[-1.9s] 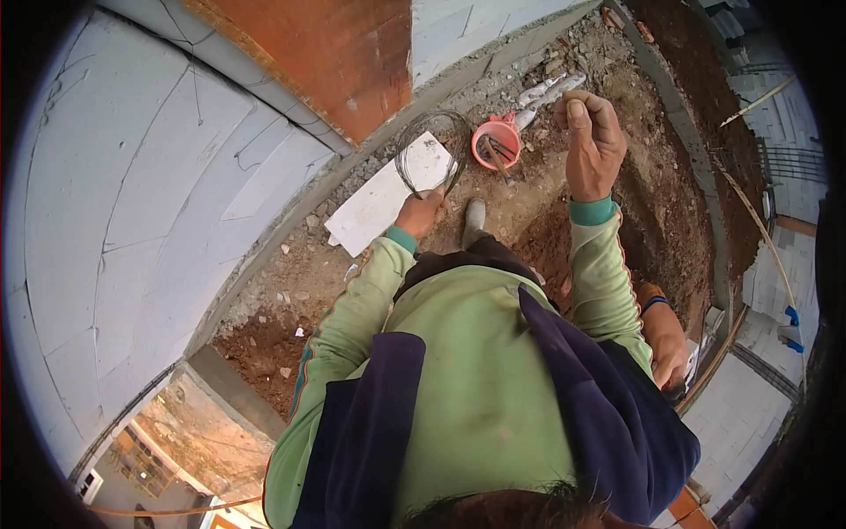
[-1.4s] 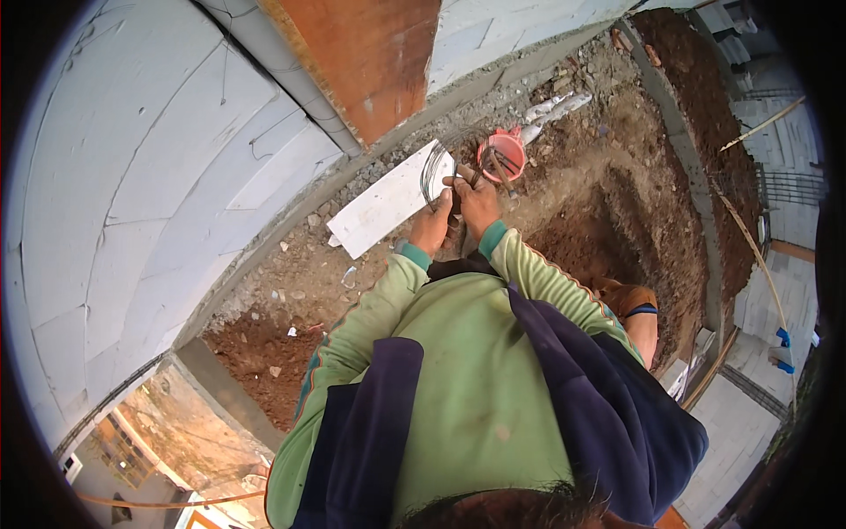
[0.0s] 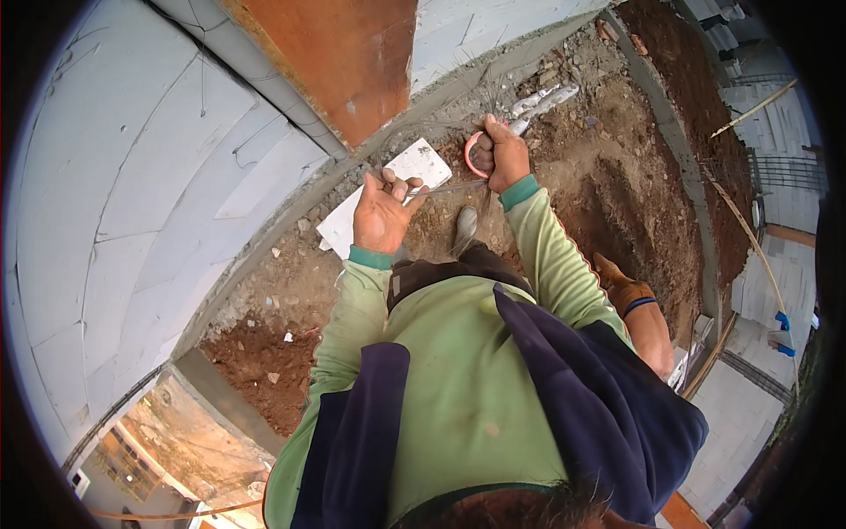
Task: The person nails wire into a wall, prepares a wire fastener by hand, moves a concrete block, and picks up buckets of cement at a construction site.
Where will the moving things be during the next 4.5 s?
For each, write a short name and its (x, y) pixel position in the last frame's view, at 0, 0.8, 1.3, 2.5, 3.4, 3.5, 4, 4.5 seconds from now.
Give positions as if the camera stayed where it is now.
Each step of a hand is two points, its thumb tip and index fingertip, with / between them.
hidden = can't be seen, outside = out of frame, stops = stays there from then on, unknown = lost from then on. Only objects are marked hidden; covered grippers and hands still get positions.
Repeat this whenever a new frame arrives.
coil of dark wire: (481, 179) (523, 174) (492, 150) stops
clean white concrete block: (394, 188) (394, 188) (394, 188) (384, 198) (365, 180) (365, 181) (354, 185) (354, 185)
left hand: (373, 170)/(395, 177) (332, 341)/(329, 344) (368, 302)/(362, 311) (324, 240)/(328, 250) (317, 220)/(308, 234) (315, 220)/(309, 233) (336, 235)/(327, 250) (333, 235)/(327, 251)
right hand: (487, 118)/(482, 131) (530, 167)/(532, 164) (499, 159)/(502, 155) (448, 148)/(451, 152) (432, 153)/(442, 142) (438, 166)/(449, 154) (443, 167)/(453, 163) (453, 168)/(462, 171)

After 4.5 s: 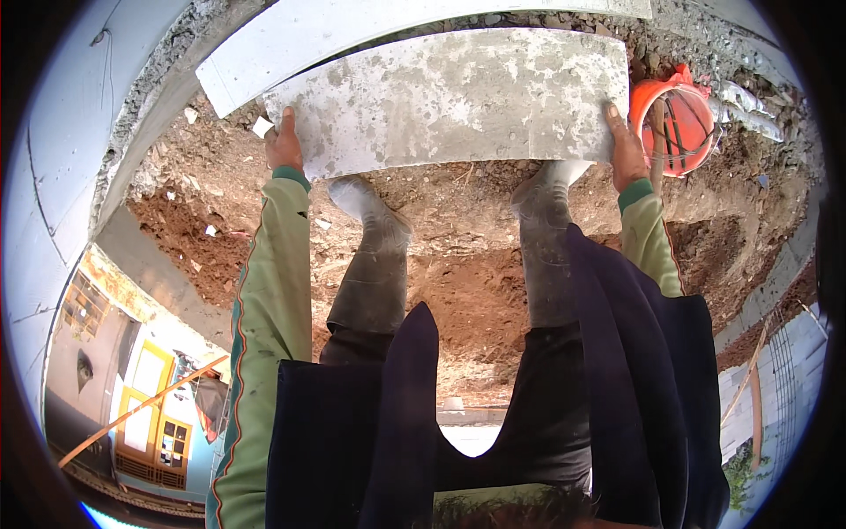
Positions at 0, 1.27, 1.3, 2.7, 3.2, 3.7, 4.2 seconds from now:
mortar-stained concrete block: (449, 101) (533, 47) (522, 50) (520, 107) (520, 107) (520, 107) (540, 73)
left hand: (286, 110)/(278, 128) (394, 132)/(411, 114) (396, 123)/(415, 102) (250, 288)/(249, 274) (195, 302)/(194, 297) (257, 251)/(212, 130) (451, 27)/outside

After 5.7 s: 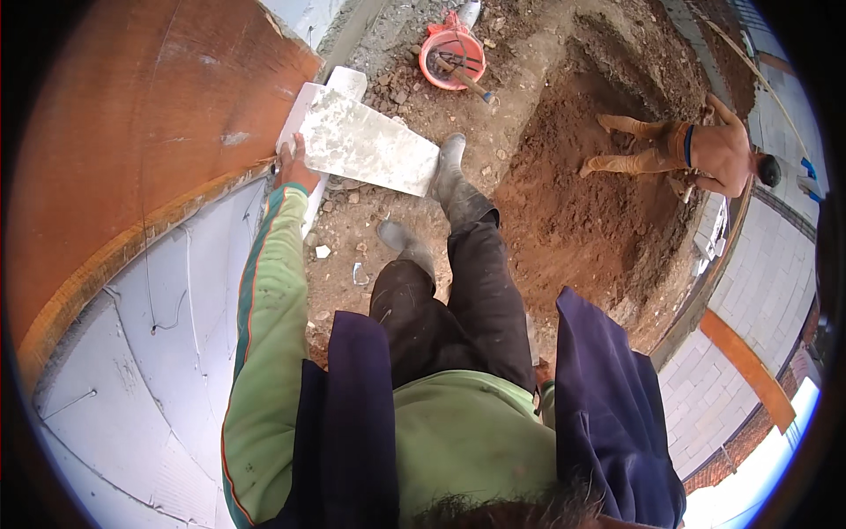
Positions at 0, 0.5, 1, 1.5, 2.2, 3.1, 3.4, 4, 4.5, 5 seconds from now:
left hand: (316, 172)/(300, 131) (403, 288)/(387, 269) (398, 303)/(395, 289) (476, 325)/(468, 320) (474, 346)/(475, 340) (495, 302)/(488, 300) (492, 301)/(491, 296) (454, 358)/(454, 349) (462, 350)/(460, 341) (477, 357)/(473, 343)
right hand: (532, 312)/(528, 311) (527, 307)/(526, 307) (552, 243)/(554, 245) (547, 129)/(542, 122) (605, 159)/(596, 150) (382, 164)/(381, 160) (301, 279)/(306, 275) (269, 338)/(268, 329) (318, 414)/(319, 412) (421, 434)/(421, 432)

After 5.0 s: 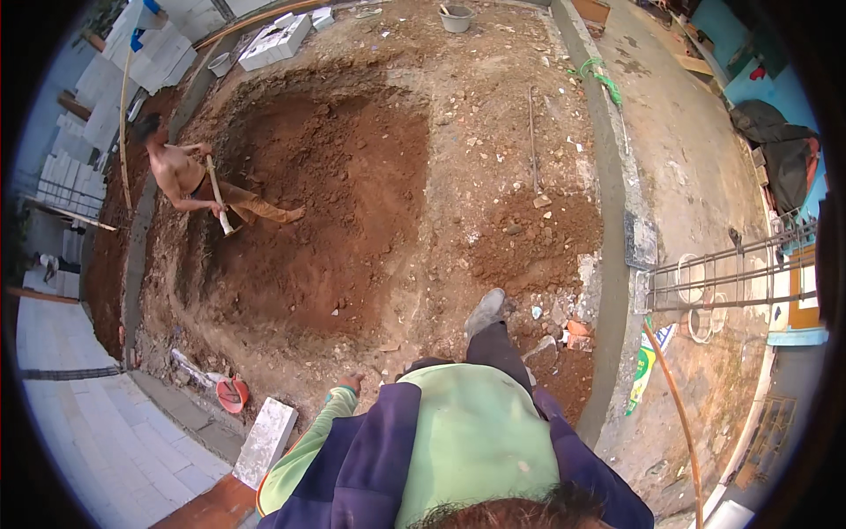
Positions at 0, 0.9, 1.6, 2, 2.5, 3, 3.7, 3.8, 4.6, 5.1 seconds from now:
left hand: (364, 375)/(362, 373) (434, 198)/(429, 205) (498, 88)/(497, 91) (550, 68)/(547, 73) (607, 84)/(604, 88) (633, 131)/(627, 134) (675, 137)/(667, 135) (692, 146)/(686, 146) (751, 220)/(745, 217) (774, 303)/(770, 302)
right hand: (539, 388)/(537, 388) (599, 227)/(597, 230) (579, 214)/(580, 218) (628, 201)/(625, 204) (569, 187)/(562, 190) (654, 199)/(648, 205) (669, 206)/(666, 207) (678, 206)/(675, 207) (735, 263)/(731, 264) (740, 274)/(736, 276)

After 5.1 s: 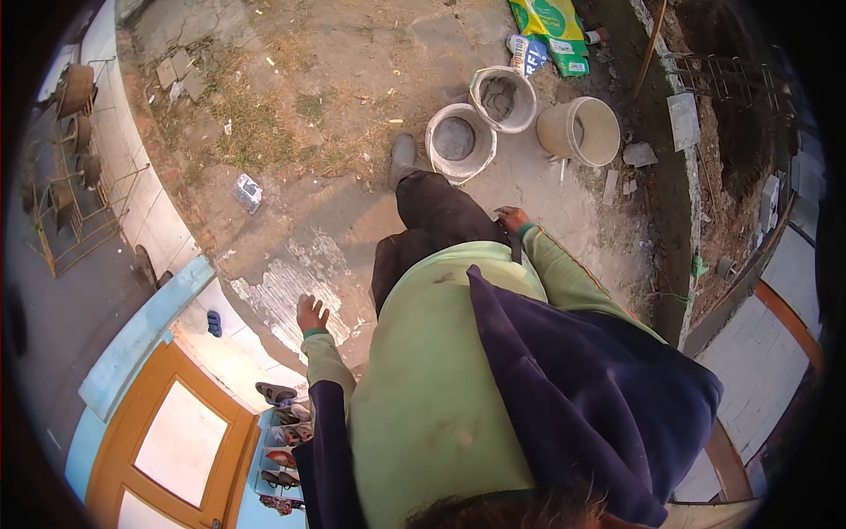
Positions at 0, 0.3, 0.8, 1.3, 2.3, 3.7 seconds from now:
cement-coated red bucket: (459, 140) (459, 140) (460, 139) (508, 140) (521, 98) (462, 69)
left hand: (308, 297)/(307, 294) (335, 214)/(319, 202) (357, 168)/(347, 152) (465, 92)/(454, 89) (351, 170)/(349, 155) (285, 157)/(283, 149)
right hand: (496, 221)/(494, 214) (455, 208)/(454, 203) (451, 186)/(445, 190) (492, 208)/(492, 213) (506, 73)/(519, 80) (448, 118)/(443, 119)

